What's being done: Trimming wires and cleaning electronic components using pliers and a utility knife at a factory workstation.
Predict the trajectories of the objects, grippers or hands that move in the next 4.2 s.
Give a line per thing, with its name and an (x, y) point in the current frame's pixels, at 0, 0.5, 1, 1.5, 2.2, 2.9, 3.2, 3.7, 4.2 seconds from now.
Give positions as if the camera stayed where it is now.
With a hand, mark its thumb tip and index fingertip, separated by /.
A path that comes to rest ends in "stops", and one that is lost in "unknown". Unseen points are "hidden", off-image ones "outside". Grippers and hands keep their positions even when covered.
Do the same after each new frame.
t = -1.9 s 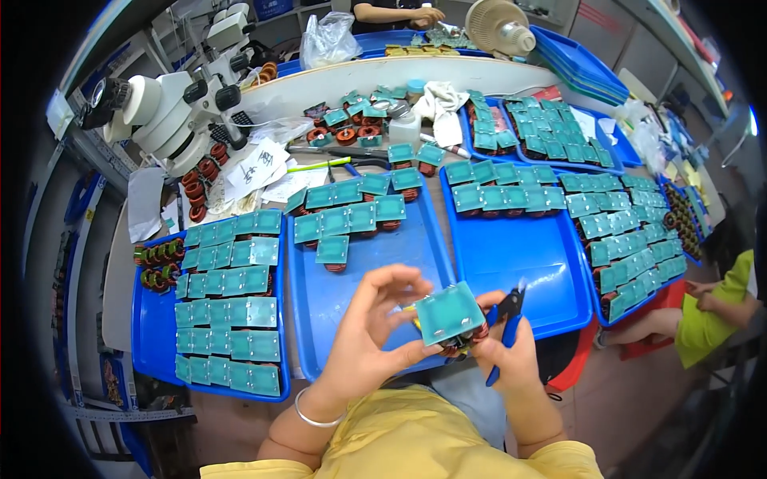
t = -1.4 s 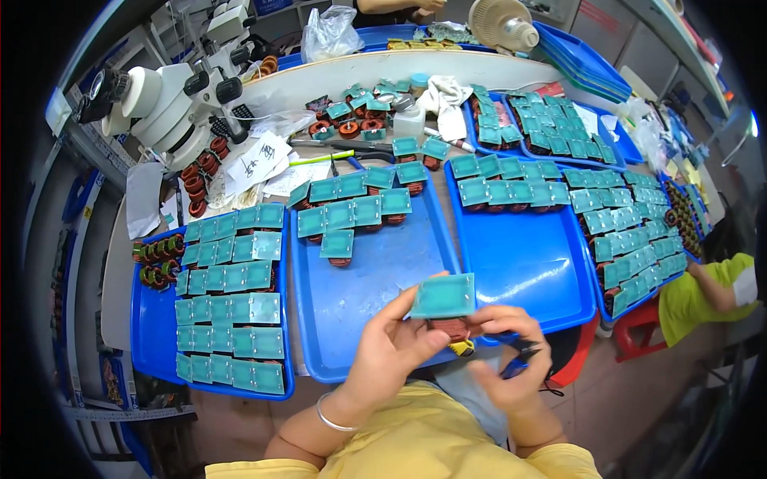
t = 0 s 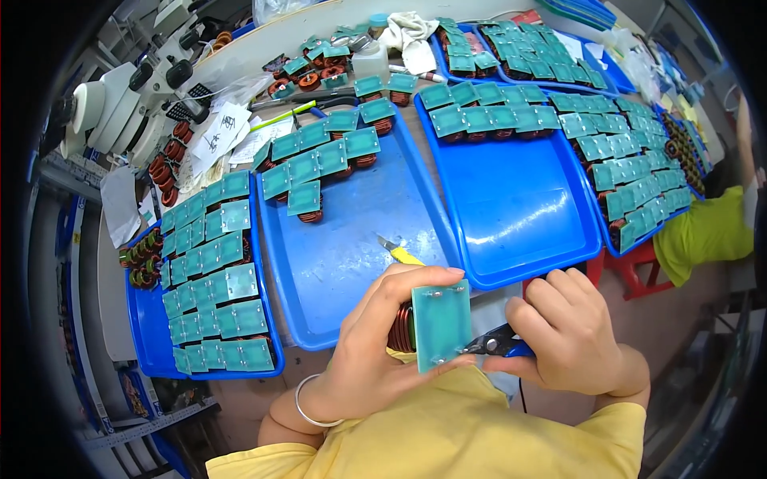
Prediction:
blue-handled cutting pliers: (499, 342) (514, 347) (519, 362) (537, 326) (529, 344) (552, 362) (567, 352) (558, 155) (538, 169)
copper coil with green board: (440, 325) (484, 324) (497, 337) (493, 347) (501, 364) (478, 325) (479, 331) (557, 162) (558, 142)
left hand: (469, 370)/(449, 278) (496, 369)/(488, 286) (503, 381)/(501, 296) (492, 387)/(492, 305) (493, 397)/(511, 325) (492, 363)/(475, 294) (476, 346)/(490, 311) (341, 216)/(302, 180) (325, 211)/(285, 185)
right hand: (483, 368)/(523, 315) (494, 368)/(529, 330) (498, 389)/(539, 341) (518, 348)/(552, 313) (511, 362)/(547, 324) (533, 385)/(554, 345) (523, 380)/(537, 324) (561, 177)/(560, 142) (530, 192)/(533, 163)

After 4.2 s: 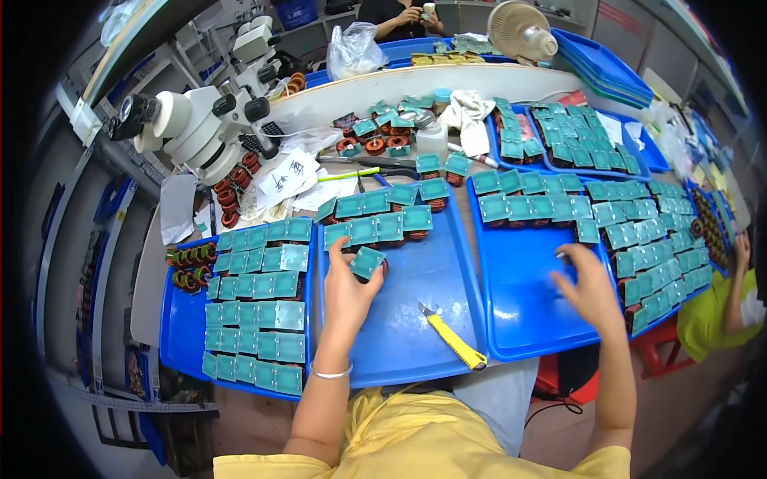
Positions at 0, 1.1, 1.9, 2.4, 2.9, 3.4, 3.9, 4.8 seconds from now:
blue-handled cutting pliers: (566, 259) (532, 335) (511, 369) (500, 396) (505, 403) (504, 397) (506, 399) (527, 380)
copper coil with green board: (367, 263) (467, 348) (444, 344) (453, 368) (456, 378) (468, 372) (482, 376) (487, 395)
left hand: (376, 271)/(345, 241) (468, 393)/(460, 322) (453, 377)/(460, 326) (481, 420)/(462, 335) (479, 422)/(466, 344) (482, 405)/(479, 339) (485, 413)/(486, 348) (485, 433)/(495, 363)
right hand: (556, 278)/(562, 253) (467, 379)/(500, 316) (490, 393)/(511, 346) (486, 413)/(520, 378) (487, 427)/(527, 383) (487, 415)/(528, 388) (491, 417)/(524, 388) (508, 399)/(542, 372)

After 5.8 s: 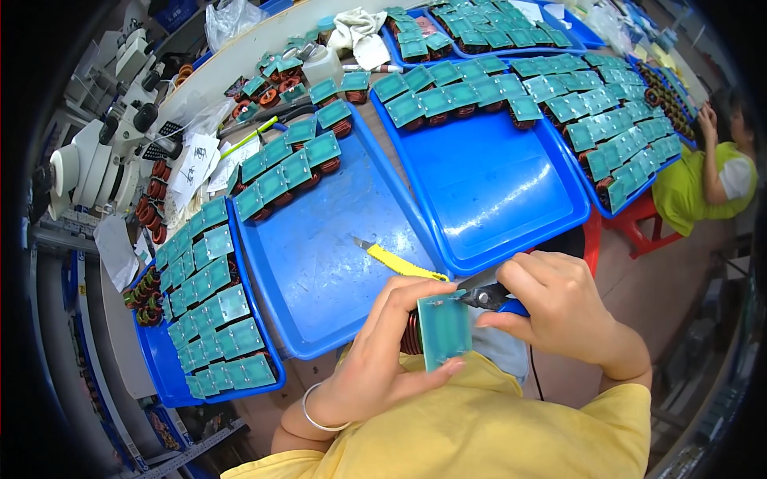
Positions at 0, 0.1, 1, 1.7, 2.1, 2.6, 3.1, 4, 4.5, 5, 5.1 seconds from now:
blue-handled cutting pliers: (494, 298) (499, 304) (476, 317) (488, 101) (479, 164) (502, 243) (503, 251) (483, 344) (490, 338) (491, 327) (491, 326)
copper coil with green board: (443, 329) (442, 325) (429, 327) (494, 113) stops
copper coil with green board: (321, 150) (321, 150) (321, 150) (321, 150) (362, 175) (409, 238) (379, 269) (400, 333) (420, 331) (434, 315) (433, 313)
left hand: (456, 364)/(446, 285) (460, 365)/(438, 280) (368, 281)/(461, 301) (334, 169)/(312, 137) (379, 197)/(349, 158) (423, 295)/(382, 234) (351, 278)/(391, 225) (454, 379)/(407, 277) (465, 363)/(430, 276) (462, 350)/(439, 269) (461, 350)/(436, 266)
right hand: (478, 330)/(516, 288) (485, 333)/(515, 288) (462, 350)/(466, 298) (491, 123)/(506, 100) (460, 176)/(452, 166) (433, 293)/(455, 227) (492, 285)/(480, 235) (476, 375)/(502, 307) (482, 366)/(507, 307) (477, 356)/(499, 307) (479, 357)/(499, 307)

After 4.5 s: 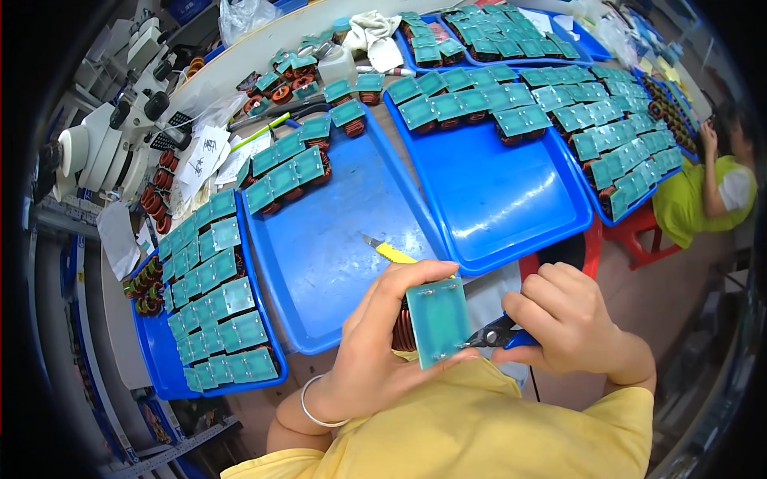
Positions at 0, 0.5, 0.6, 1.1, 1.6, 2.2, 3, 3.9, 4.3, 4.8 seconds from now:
blue-handled cutting pliers: (499, 334) (498, 325) (498, 324) (492, 339) (489, 338) (505, 314) (520, 332) (496, 321) (515, 311) (512, 314)
copper coil with green board: (437, 321) (448, 309) (447, 308) (452, 320) (449, 316) (460, 339) (434, 313) (462, 346) (450, 334) (463, 349)
left hand: (476, 357)/(447, 270) (470, 347)/(452, 265) (469, 346)/(448, 262) (474, 368)/(453, 277) (471, 361)/(453, 278) (472, 384)/(455, 297) (413, 333)/(443, 286) (474, 392)/(464, 304) (462, 392)/(442, 291) (475, 408)/(459, 304)
right hand: (490, 361)/(516, 304) (484, 353)/(506, 306) (485, 354)/(506, 306) (480, 373)/(504, 313) (480, 368)/(501, 318) (495, 337)/(519, 287) (517, 361)/(533, 314) (485, 345)/(516, 299) (500, 344)/(527, 291) (498, 346)/(531, 289)

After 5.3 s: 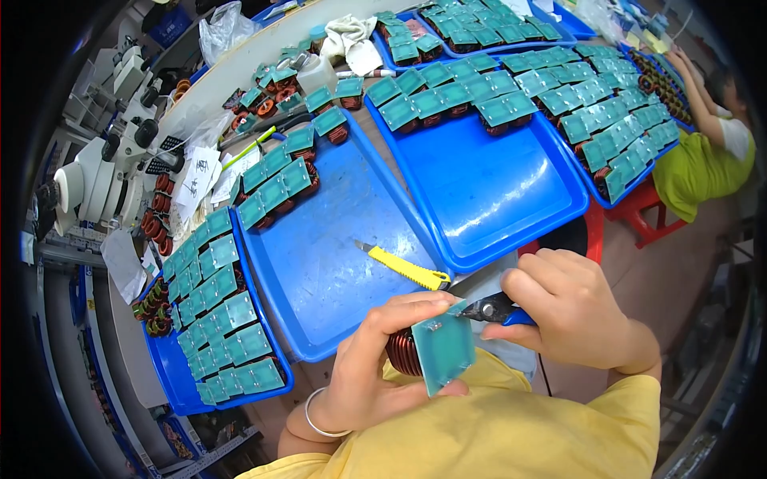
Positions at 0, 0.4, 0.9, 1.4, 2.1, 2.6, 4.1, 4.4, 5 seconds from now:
blue-handled cutting pliers: (496, 309) (484, 341) (440, 252) (462, 125) (513, 178) (496, 233) outside (531, 12) (515, 2)
copper coil with green board: (441, 347) (392, 299) (415, 271) (478, 117) (469, 121) stops
copper coil with green board: (330, 122) (330, 122) (330, 122) (330, 122) (380, 212) (414, 289) (538, 12) (533, 19) hidden
copper coil with green board: (296, 177) (296, 177) (296, 177) (296, 177) (296, 177) (296, 177) (296, 177) (296, 177) (310, 187)
left hand: (466, 394)/(438, 300) (316, 283)/(422, 247) (370, 270)/(401, 228) (330, 151)/(300, 123) (380, 241)/(387, 187) (366, 312)/(428, 269) (286, 226)/(267, 216) (288, 211)/(269, 194) (334, 203)/(297, 174)
right hand: (485, 341)/(517, 289) (493, 358)/(500, 325) (428, 312)/(412, 251) (486, 136)/(467, 110) (505, 206)/(488, 183) (450, 296)/(460, 245) (535, 11)/(555, 10) (529, 14)/(542, 8) (505, 4)/outside

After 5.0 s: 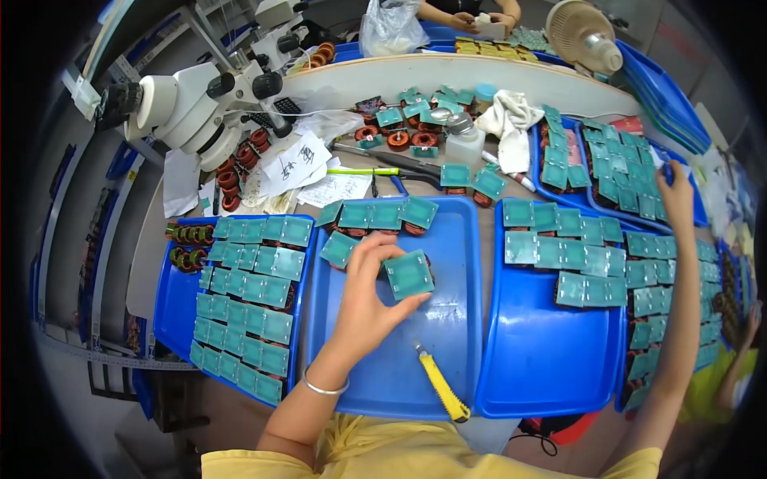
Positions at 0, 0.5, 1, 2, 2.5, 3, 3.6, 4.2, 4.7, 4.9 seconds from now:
blue-handled cutting pliers: (668, 174) (522, 390) (487, 420) (499, 358) stops
yellow utility knife: (442, 386) (442, 386) (442, 386) (427, 366) (423, 473) (413, 475) (444, 478) outside outside outside
copper coil with green board: (409, 275) (428, 400) (411, 433) (390, 437) (374, 449) (387, 463) (386, 468) (383, 457) stops
left hand: (419, 298)/(402, 254) (396, 420)/(435, 355) (371, 405)/(432, 401) (355, 450)/(408, 399) (351, 449)/(374, 418) outside/(377, 435) outside/(378, 439) (355, 467)/(373, 429) stops
right hand: (658, 171)/(665, 167) (470, 422)/(500, 392) (426, 453)/(457, 423) (429, 375)/(435, 351) (409, 476)/(406, 452) (412, 477)/(415, 457) outside/(425, 459) (421, 474)/(430, 452) (427, 476)/(436, 456) outside/(406, 458)

